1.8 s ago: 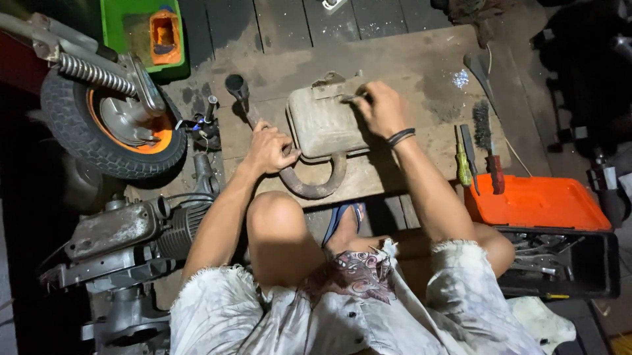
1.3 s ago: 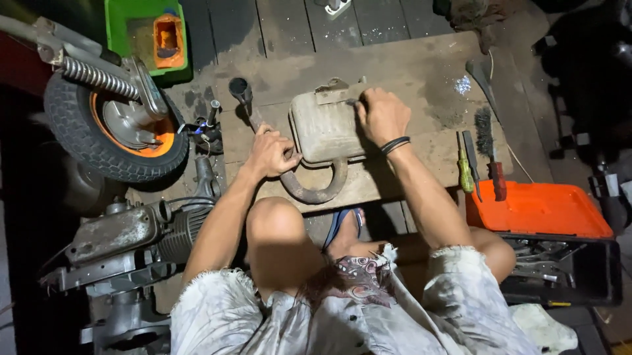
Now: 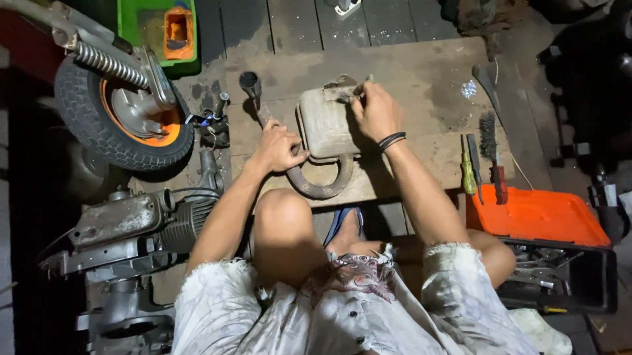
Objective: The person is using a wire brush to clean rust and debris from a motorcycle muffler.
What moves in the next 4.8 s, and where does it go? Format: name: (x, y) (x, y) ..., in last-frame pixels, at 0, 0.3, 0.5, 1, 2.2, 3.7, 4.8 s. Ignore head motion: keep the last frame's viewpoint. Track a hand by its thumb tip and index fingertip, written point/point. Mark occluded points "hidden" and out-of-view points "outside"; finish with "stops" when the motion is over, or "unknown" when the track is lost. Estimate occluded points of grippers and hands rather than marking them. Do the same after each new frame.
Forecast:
rusty muffler with curved pipe: (327, 127) (324, 130) (328, 127) (324, 129) (341, 120) (426, 72) (405, 85)
small grey scraping tool: (350, 97) (330, 93) (354, 90) (331, 90) (394, 113) (468, 87) (440, 74)
left hand: (308, 155)/(291, 153) (322, 182)/(304, 171) (318, 181)/(301, 171) (318, 181)/(302, 171) (300, 144)/(264, 130) (429, 59)/(424, 12) (398, 82)/(385, 43)
right hand: (354, 100)/(360, 94) (337, 99)/(345, 96) (357, 94)/(365, 91) (337, 95)/(346, 92) (395, 117)/(397, 118) (465, 92)/(463, 92) (439, 77)/(442, 76)

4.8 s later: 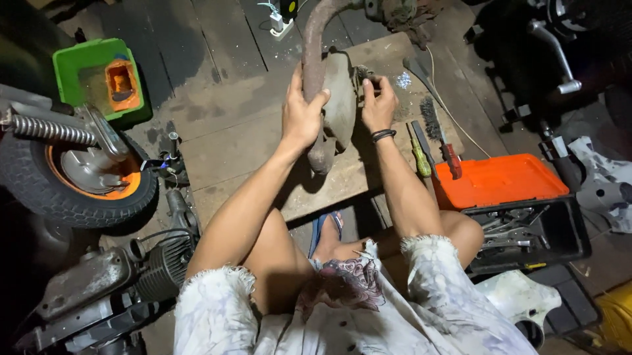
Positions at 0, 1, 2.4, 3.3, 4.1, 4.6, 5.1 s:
small grey scraping tool: (367, 79) (372, 88) (372, 101) (376, 85) (379, 98) (372, 91) (371, 89)
left hand: (324, 95)/(304, 62) (317, 80)/(322, 79) (310, 85)/(316, 81) (304, 87)/(309, 82) stops
right hand: (367, 82)/(370, 80) (369, 86)/(373, 87) (369, 101)/(382, 98) (371, 83)/(377, 83) (377, 101)/(383, 104) (369, 93)/(375, 95) (371, 91)/(378, 98)

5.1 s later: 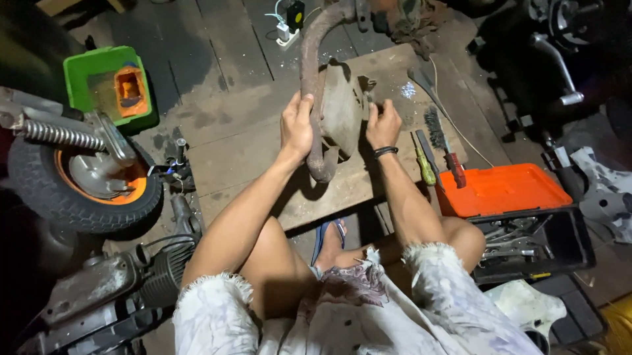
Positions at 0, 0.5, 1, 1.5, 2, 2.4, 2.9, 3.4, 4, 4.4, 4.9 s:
small grey scraping tool: (372, 101) (368, 91) (373, 110) (374, 102) (373, 96) (374, 99) (376, 105) (367, 124) (375, 105) (366, 91) (374, 101)
right hand: (372, 103)/(379, 109) (363, 90)/(369, 95) (371, 110)/(378, 110) (373, 101)/(375, 104) (369, 96)/(373, 98) (369, 97)/(376, 102) (374, 107)/(386, 104) (372, 114)/(377, 123) (372, 108)/(378, 105) (364, 93)/(364, 95) (376, 103)/(374, 109)

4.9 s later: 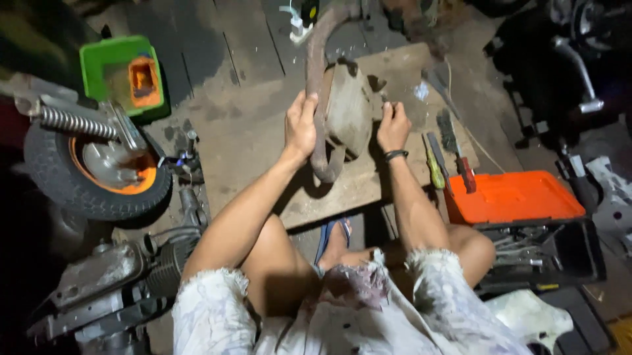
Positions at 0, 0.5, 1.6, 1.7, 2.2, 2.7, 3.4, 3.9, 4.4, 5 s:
rusty muffler with curved pipe: (343, 106) (342, 111) (344, 107) (347, 113) (339, 118) (320, 124) (315, 132) (316, 135) (319, 138) (322, 135)
small grey scraping tool: (387, 102) (379, 88) (394, 107) (391, 97) (395, 124) (388, 148) (388, 146) (395, 156) stops
left hand: (314, 97)/(320, 91) (314, 101)/(323, 96) (318, 95)/(324, 89) (322, 100)/(327, 92) (328, 107)/(310, 100) (284, 119)/(254, 113) (263, 149)/(254, 149) (263, 154)/(255, 156) (267, 153)/(257, 147) (294, 159)/(297, 143)
right hand: (390, 104)/(387, 110) (383, 86)/(383, 98) (392, 108)/(394, 116) (391, 98)/(389, 104) (390, 129)/(400, 130) (394, 160)/(402, 154) (394, 155)/(399, 147) (437, 152)/(442, 142) (450, 148)/(443, 141) (460, 100)/(470, 94)

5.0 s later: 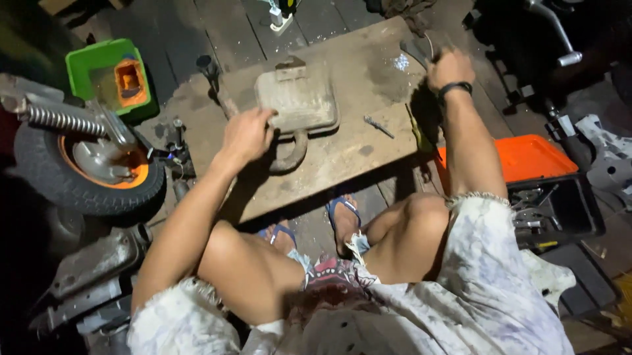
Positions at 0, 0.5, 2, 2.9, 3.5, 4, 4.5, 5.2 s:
rusty muffler with curved pipe: (294, 103) (288, 99) (284, 94) (284, 102) (261, 93) (263, 77) (262, 72) (259, 71)
black-handled brush: (415, 53) (418, 58) hidden (365, 114) (376, 99) (354, 92) (339, 96) (336, 131)
left hand: (269, 128)/(271, 113) (280, 173)/(278, 152) (273, 163)/(264, 153) (280, 154)/(268, 140) (268, 134)/(251, 132) (262, 107)/(245, 107) (257, 86)/(233, 69) (249, 72)/(231, 62)
right hand: (432, 64)/(442, 57) (435, 76)/(444, 81) (452, 46)/(470, 39) (381, 141)/(392, 131) (389, 119)/(401, 116) (376, 109)/(384, 112) (369, 111)/(368, 111) (365, 131)/(366, 122)

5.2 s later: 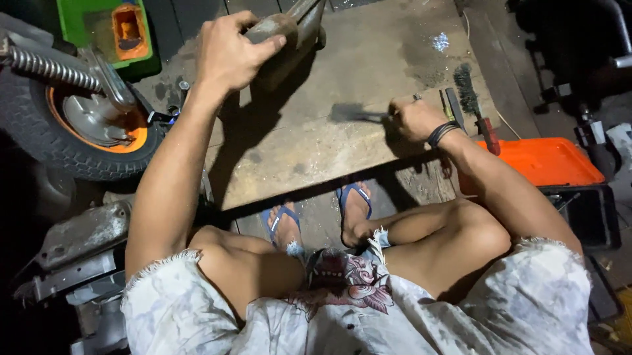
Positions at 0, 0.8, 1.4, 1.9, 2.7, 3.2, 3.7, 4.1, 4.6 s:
rusty muffler with curved pipe: (290, 39) (286, 42) (284, 43) (279, 41) (275, 38) (274, 30) (272, 32) (244, 28) (238, 24)
black-handled brush: (361, 115) (378, 83) (365, 85) (332, 100) (373, 63) (342, 72) (351, 57) (286, 85) (309, 45)
left hand: (279, 40)/(258, 26) (272, 22)/(253, 11) (271, 23)/(250, 8) (273, 28)/(252, 14) (259, 3)/outside outside outside outside outside
right hand: (396, 119)/(397, 109) (408, 99)/(411, 93) (385, 103)/(397, 99) (356, 117)/(365, 106) (385, 88)/(398, 80) (364, 88)/(372, 86) (368, 77)/(380, 73) (312, 104)/(313, 93) (325, 70)/(336, 63)

